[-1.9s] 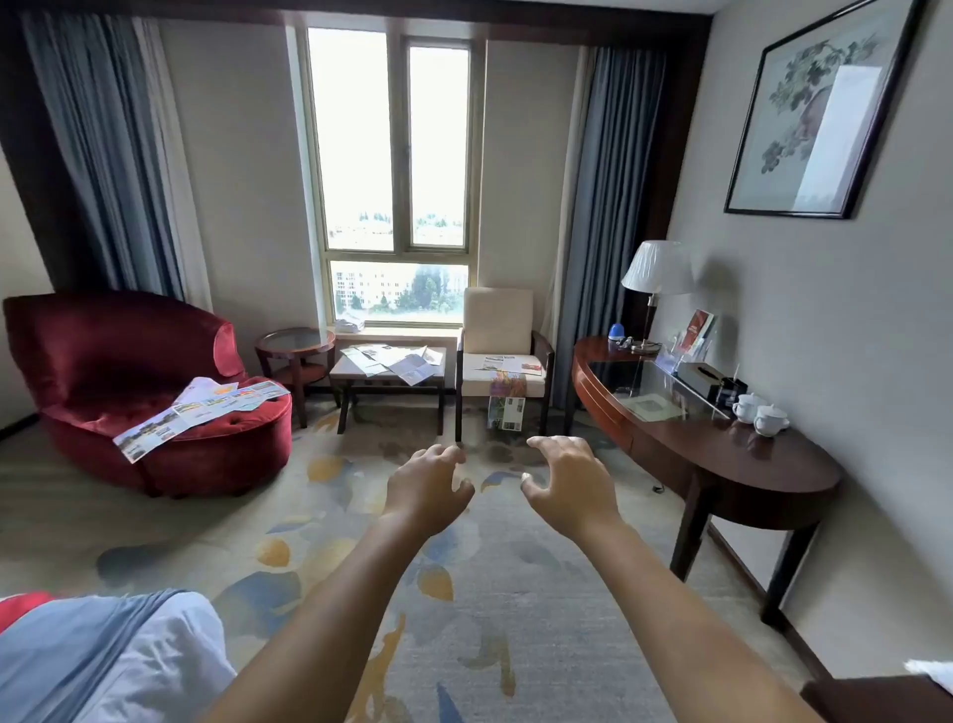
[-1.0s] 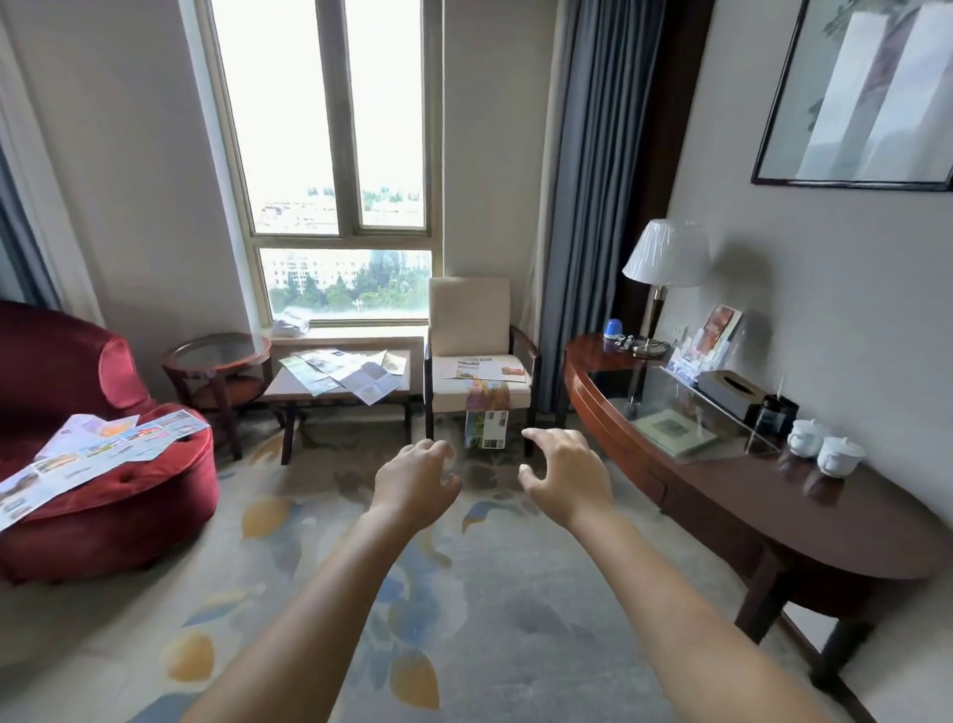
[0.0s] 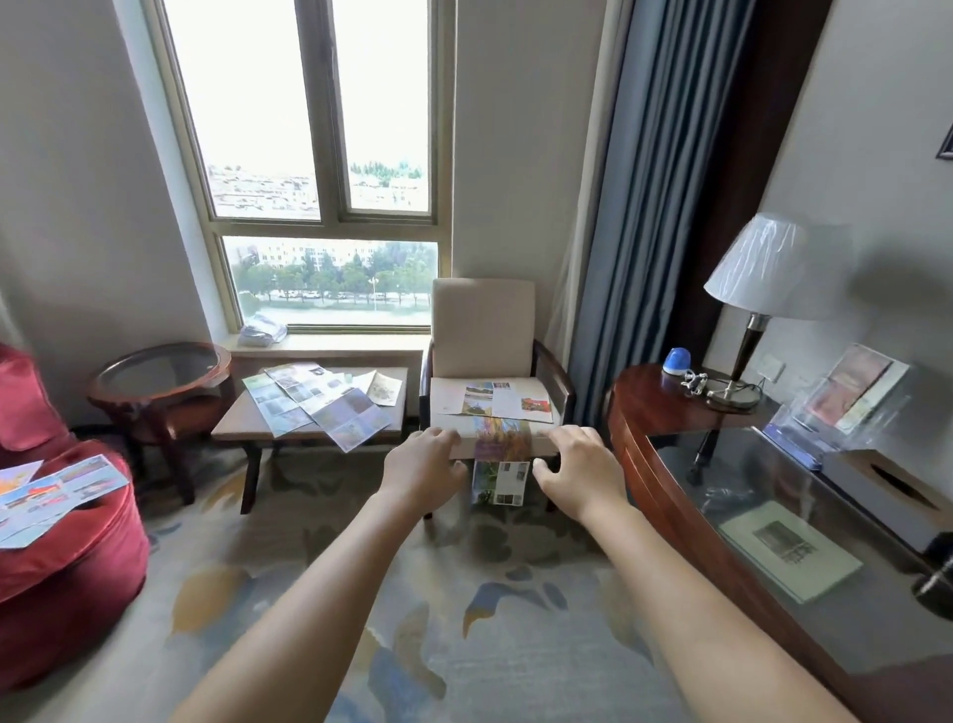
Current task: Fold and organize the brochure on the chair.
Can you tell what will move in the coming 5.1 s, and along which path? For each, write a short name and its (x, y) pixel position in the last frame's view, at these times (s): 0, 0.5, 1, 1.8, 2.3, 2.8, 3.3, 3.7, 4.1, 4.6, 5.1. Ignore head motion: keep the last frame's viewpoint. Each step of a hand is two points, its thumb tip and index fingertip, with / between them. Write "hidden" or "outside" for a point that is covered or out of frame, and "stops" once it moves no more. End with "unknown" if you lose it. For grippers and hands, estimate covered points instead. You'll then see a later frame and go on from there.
pink brochure with red monument cover: (496, 401) (496, 401) (496, 401) (496, 401) (496, 401) (496, 401) (496, 401) (487, 398) (476, 381) stops
left hand: (458, 454)/(458, 434) (447, 365)/(445, 355) (478, 320)/(476, 316) (482, 290)/(482, 288) (476, 294)/(476, 294) (479, 351)/(476, 352) (492, 391)/(488, 388) (497, 402)/(492, 392) (491, 378)/(495, 387) (474, 389)/(458, 386) (463, 382)/(464, 380)
right hand: (537, 457)/(537, 427) (512, 363)/(516, 347) (533, 325)/(533, 315) (525, 299)/(526, 294) (516, 302)/(517, 299) (509, 356)/(510, 354) (510, 396)/(526, 392) (511, 401)/(524, 396) (496, 383)/(497, 379) (487, 396)/(490, 394) (477, 393)/(479, 394)

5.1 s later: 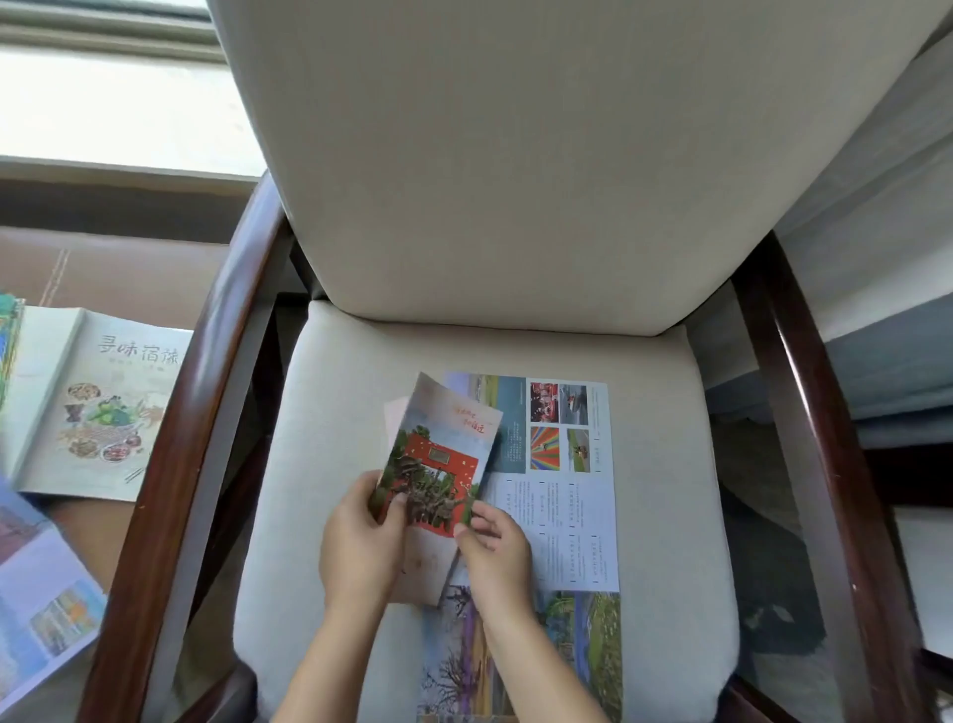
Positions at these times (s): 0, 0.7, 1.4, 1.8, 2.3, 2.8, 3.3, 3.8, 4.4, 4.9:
pink brochure with red monument cover: (435, 480) (344, 475) stops
long brochure with colorful fields cover: (543, 537) (505, 530) (520, 550) (524, 546) (535, 571) (519, 566) (510, 598) (503, 612) (519, 567) (529, 551)
left hand: (399, 494)/(401, 484) (330, 486)/(286, 457) (493, 517)/(495, 450) (489, 487)/(494, 467) (482, 592)/(503, 530) (488, 539)/(426, 465) (476, 507)/(474, 471) (463, 688)/(487, 560) (494, 429)/(513, 411) (504, 537)/(502, 439)
right hand: (457, 527)/(468, 502) (476, 584)/(486, 509) (531, 525)/(535, 455) (556, 498)/(549, 471) (549, 466)/(566, 398) (577, 454)/(578, 443) (504, 628)/(518, 591) (517, 660)/(522, 562) (590, 455)/(573, 431) (544, 526)/(540, 447)

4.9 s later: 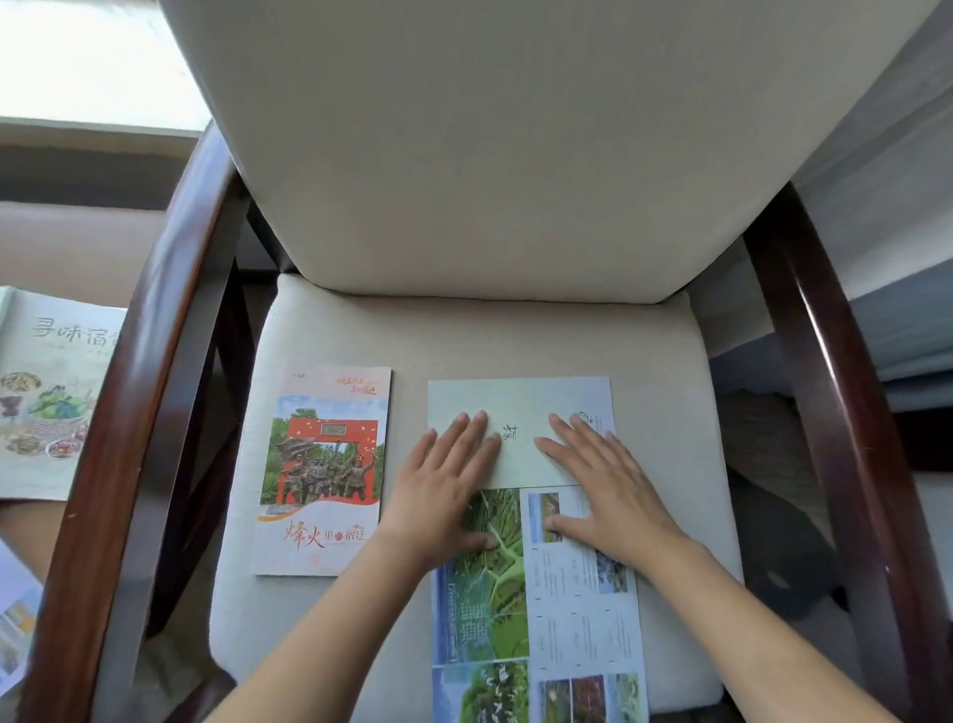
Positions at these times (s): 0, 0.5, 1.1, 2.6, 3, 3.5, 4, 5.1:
pink brochure with red monument cover: (326, 468) (326, 468) (326, 468) (470, 377) (533, 395) hidden hidden hidden
long brochure with colorful fields cover: (529, 544) (534, 531) (587, 487) (485, 414) (533, 424) (502, 465) (497, 492) (366, 461)
left hand: (501, 528)/(496, 424) (480, 471)/(475, 407) (443, 381)/(484, 424) (409, 438)/(409, 402) (467, 446)/(478, 431) (470, 477)/(450, 449) (454, 502)/(443, 488) unknown
right hand: (542, 515)/(537, 431) (594, 505)/(572, 468) (612, 485)/(605, 489) (484, 443)/(496, 400) (525, 451)/(543, 419) (515, 488)/(557, 423) (507, 515)/(553, 454) unknown

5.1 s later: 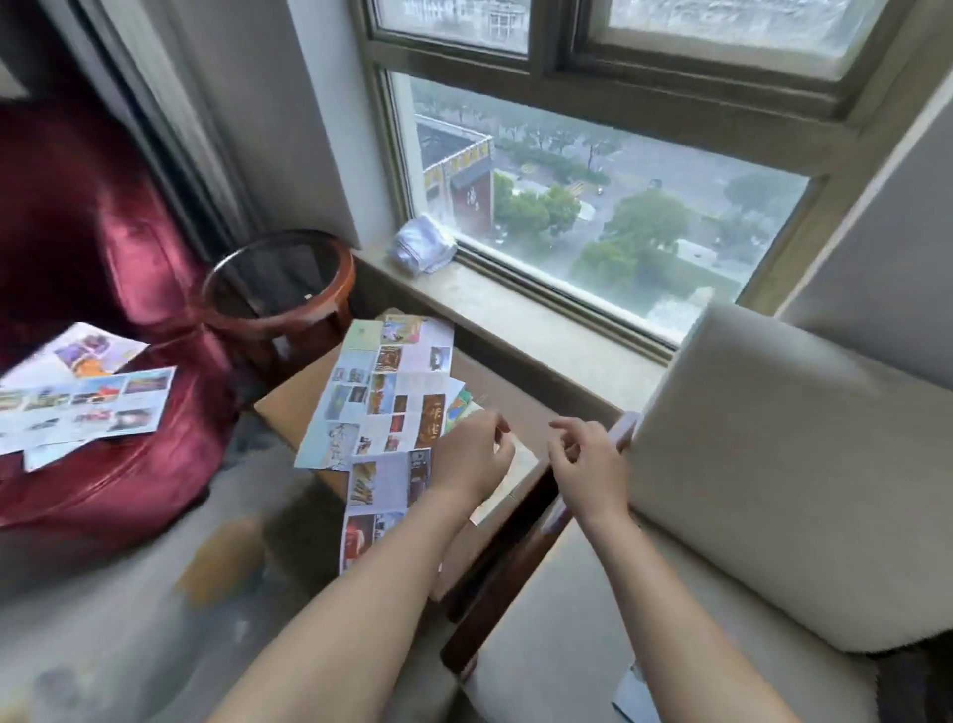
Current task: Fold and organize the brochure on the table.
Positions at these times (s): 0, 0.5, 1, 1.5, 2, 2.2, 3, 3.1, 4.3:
lavender brochure with wine jar cover: (399, 425) (399, 425) (399, 425) (399, 425) (399, 425) (380, 440) (376, 425) (379, 420) (358, 420)
left hand: (506, 430)/(505, 429) (172, 440)/(185, 428) (223, 379)/(234, 374) (305, 373)/(314, 371) (351, 460)/(367, 426) (343, 473)/(361, 442) (356, 427)/(366, 402) (354, 424)/(365, 404) (343, 422)/(350, 403)
right hand: (555, 439)/(548, 424) (286, 451)/(297, 431) (283, 385)/(300, 370) (358, 395)/(373, 388) (374, 541)/(379, 581) (359, 546)/(357, 557) (367, 492)/(381, 501) (363, 489)/(370, 485) (339, 442)/(358, 449)

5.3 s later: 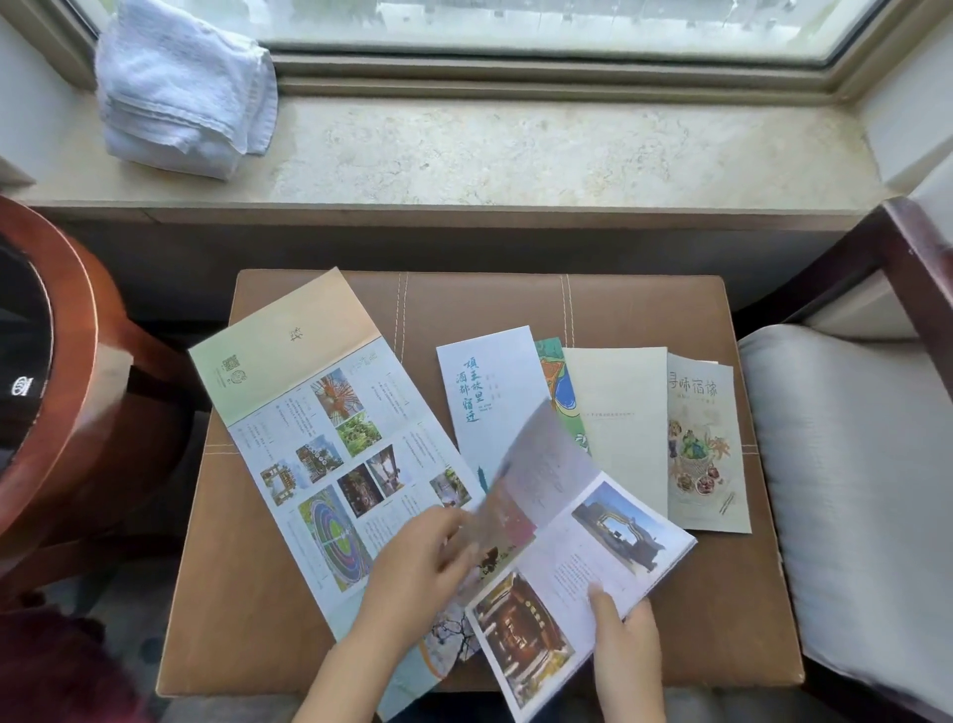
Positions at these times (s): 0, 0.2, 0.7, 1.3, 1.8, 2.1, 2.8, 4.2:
lavender brochure with wine jar cover: (563, 564) (597, 565) (681, 611) (680, 662) (672, 629) (675, 639) stops
cream booklet with food illustrations: (663, 437) (663, 437) (663, 437) (663, 437) (663, 437) (663, 437) (677, 378) (698, 555)
left hand: (477, 539)/(479, 528) (570, 669)/(568, 601) (607, 606)/(613, 551) (616, 656)/(604, 660) (606, 613)/(603, 615) (619, 556)/(631, 552) (688, 384)/(684, 383) (671, 546)/(648, 525)
right hand: (591, 577)/(594, 564) (611, 561)/(596, 547) (653, 626)/(657, 609) (686, 657)/(710, 632) (666, 621)/(696, 590) (658, 517)/(685, 502) (664, 466)/(678, 434) (731, 556)/(749, 558)

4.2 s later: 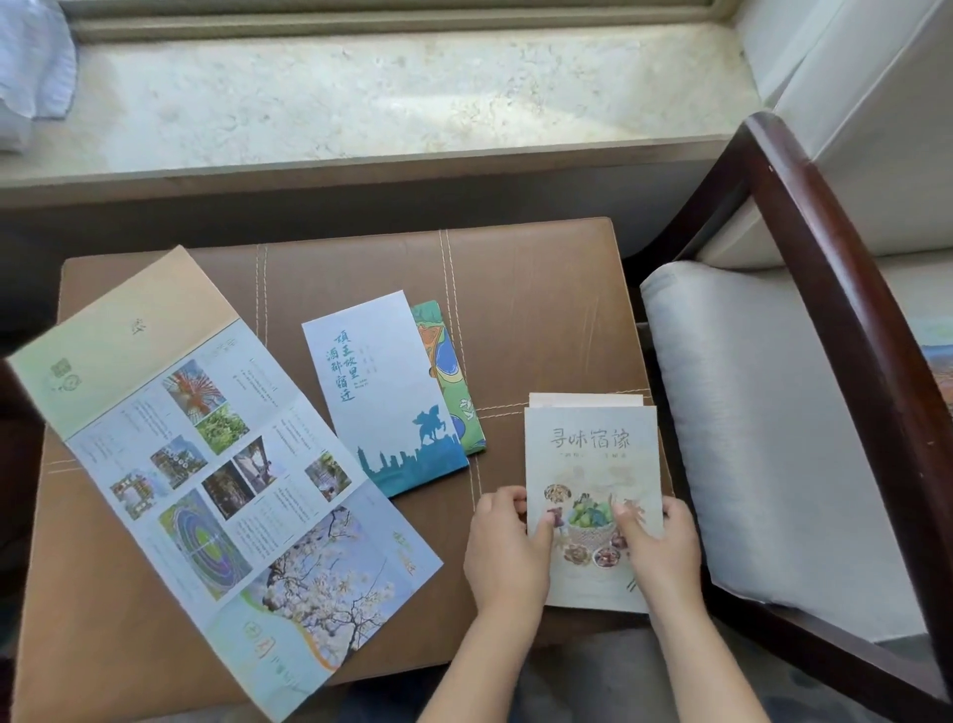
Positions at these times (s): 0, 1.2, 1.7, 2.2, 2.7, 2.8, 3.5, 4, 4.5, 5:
cream booklet with food illustrations: (593, 504) (539, 432) stops
white and teal booklet with green leaflet: (390, 395) (422, 340) (433, 385) (502, 403) (597, 496) (608, 484) stops
green brochure with blossom cover: (226, 484) (226, 484) (226, 484) (226, 484) (226, 484) (226, 484) (238, 474) (248, 474) (177, 437) (214, 417)
left hand: (550, 503)/(529, 484) (384, 352)/(362, 323) (404, 395)/(394, 360) (488, 405)/(451, 380) (561, 508)/(529, 456) (545, 504)/(529, 459) (240, 604)/(194, 485) (259, 605)/(249, 522) (97, 501)/(126, 509) (171, 447)/(99, 388)
right hand: (615, 502)/(635, 500) (442, 371)/(484, 336) (447, 403)/(456, 369) (533, 435)/(571, 367) (627, 531)/(679, 488) (644, 541)/(689, 495) (330, 622)/(303, 535) (301, 584)/(278, 508) (242, 447)/(231, 448) (260, 421)/(230, 333)

